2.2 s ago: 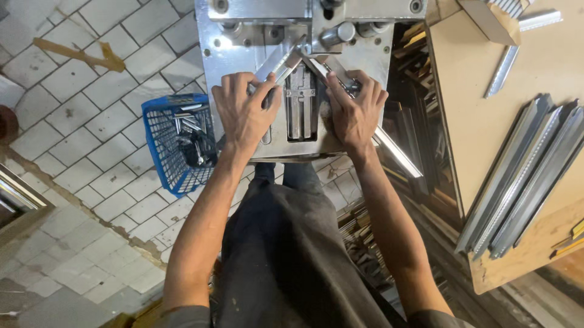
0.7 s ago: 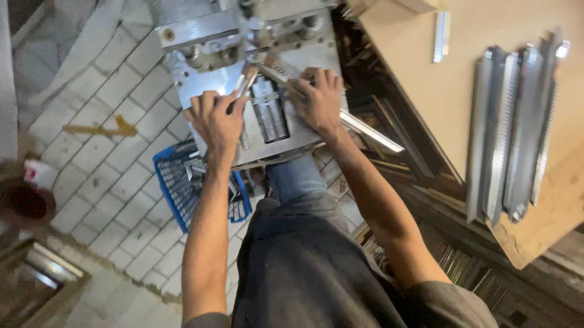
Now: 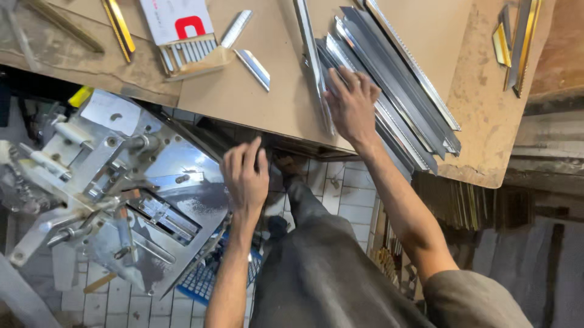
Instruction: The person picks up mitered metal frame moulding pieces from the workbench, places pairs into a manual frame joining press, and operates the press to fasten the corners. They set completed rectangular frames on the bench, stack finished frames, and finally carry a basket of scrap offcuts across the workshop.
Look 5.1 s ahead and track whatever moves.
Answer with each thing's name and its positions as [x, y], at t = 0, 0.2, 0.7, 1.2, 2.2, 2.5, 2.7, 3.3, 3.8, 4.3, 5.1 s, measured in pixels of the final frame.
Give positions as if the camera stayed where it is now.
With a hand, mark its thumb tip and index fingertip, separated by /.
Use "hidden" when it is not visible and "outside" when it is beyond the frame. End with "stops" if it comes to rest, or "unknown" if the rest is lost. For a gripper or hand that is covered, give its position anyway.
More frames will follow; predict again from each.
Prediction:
long silver moulding strip: [313, 64] [263, 45] [263, 45] [263, 45] [263, 45] [263, 45] [263, 45] [263, 45] [263, 45] [263, 45] hidden
long silver moulding strip: hidden hidden [357, 50] [268, 132] [218, 181] [218, 183] [220, 183] [218, 181] [231, 239] [232, 103] [238, 282]
short silver moulding piece: [254, 69] [248, 68] [202, 167] [146, 234] [123, 221] [124, 224] [125, 222] [121, 221] [188, 324] [195, 191] outside
left hand: [262, 153]/[255, 141] [278, 98]/[261, 77] [212, 182]/[197, 172] [165, 242]/[155, 238] [144, 211]/[103, 218] [148, 212]/[102, 221] [153, 214]/[111, 223] [139, 217]/[127, 218] [233, 227]/[223, 213] [241, 97]/[226, 86] [245, 268]/[234, 267]
right hand: [327, 101]/[335, 76] [345, 108]/[353, 89] [379, 109]/[388, 90] [284, 161]/[276, 148] [169, 188]/[156, 181] [169, 190]/[162, 184] [180, 187]/[171, 184] [181, 197]/[161, 181] [263, 226]/[257, 214] [347, 154]/[343, 149] [130, 194]/[119, 164]

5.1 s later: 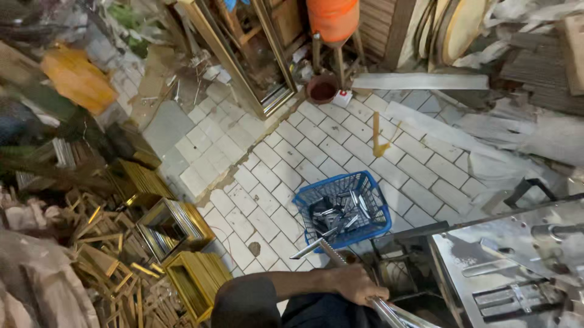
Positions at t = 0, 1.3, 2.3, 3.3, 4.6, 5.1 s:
long silver moulding strip: hidden [443, 295] [452, 300] [460, 235] [436, 245] [435, 244]
short silver moulding piece: hidden [535, 321] [536, 327] [406, 165] [526, 320] [526, 324]
long silver moulding strip: [365, 290] [459, 249] [449, 245] [430, 250] [451, 292] [459, 298]
short silver moulding piece: [307, 249] [405, 224] [391, 221] [509, 324] [388, 221] [396, 225]
left hand: [375, 308]/[383, 300] [511, 287]/[530, 281] [513, 287]/[528, 281] [389, 168]/[397, 176] [510, 284]/[524, 279] [505, 284]/[516, 279]
right hand: [534, 292]/[576, 309] outside/[538, 325] outside [520, 327]/outside [501, 325]/outside outside

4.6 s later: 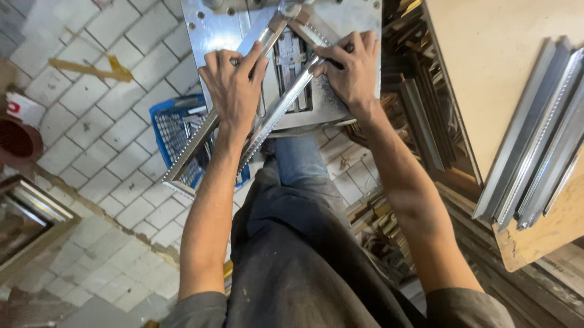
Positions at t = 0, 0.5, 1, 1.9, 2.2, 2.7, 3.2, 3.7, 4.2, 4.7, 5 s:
long silver moulding strip: [222, 111] [220, 111] [216, 111] [483, 65] outside outside outside hidden hidden hidden hidden
short silver moulding piece: [308, 36] [312, 44] [300, 29] [549, 157] outside outside outside hidden hidden hidden hidden
long silver moulding strip: [276, 114] [282, 114] [264, 123] [449, 117] [582, 34] outside outside hidden hidden hidden hidden
short silver moulding piece: [184, 190] [188, 190] [180, 192] [401, 2] outside outside outside hidden hidden hidden hidden
left hand: [267, 57]/[262, 40] [268, 61]/[263, 47] [272, 74]/[252, 24] [418, 76]/[441, 69] outside outside outside outside outside outside outside
right hand: [311, 72]/[317, 49] [318, 73]/[325, 54] [308, 68]/[304, 51] [477, 142]/[500, 121] outside outside outside outside outside [579, 99]/outside outside

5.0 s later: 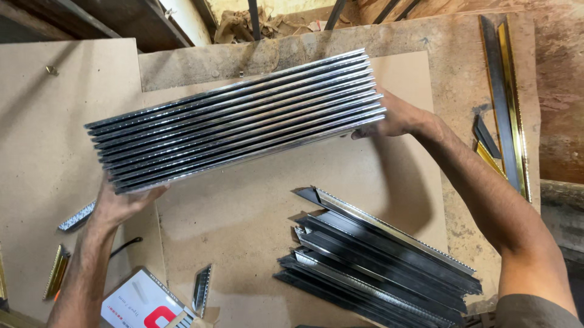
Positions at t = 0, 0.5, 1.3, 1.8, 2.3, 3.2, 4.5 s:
stack of silver frames: [237, 123] [240, 117] [240, 88] [242, 85] [285, 89] [285, 89] hidden
left hand: [167, 188]/[155, 156] [171, 190]/[158, 157] [95, 107]/[116, 132] [112, 89]/[128, 118] [95, 271]/[68, 263] outside outside
right hand: [356, 136]/[345, 109] [356, 129]/[345, 116] [378, 77]/[366, 92] [367, 80]/[361, 89] [441, 130]/[430, 128] outside [315, 246]/[292, 221]

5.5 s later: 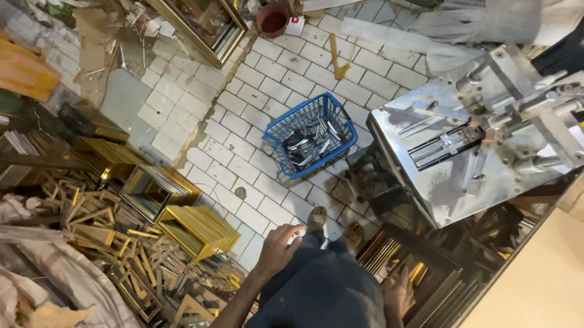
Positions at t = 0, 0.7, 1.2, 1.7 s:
left hand: [301, 239]/[302, 228] [271, 248]/[270, 239] [215, 199]/[218, 194] [244, 142]/[247, 146]
right hand: [385, 271]/[412, 255] [365, 241]/[381, 228] [330, 233]/[345, 226] [323, 148]/[333, 145]

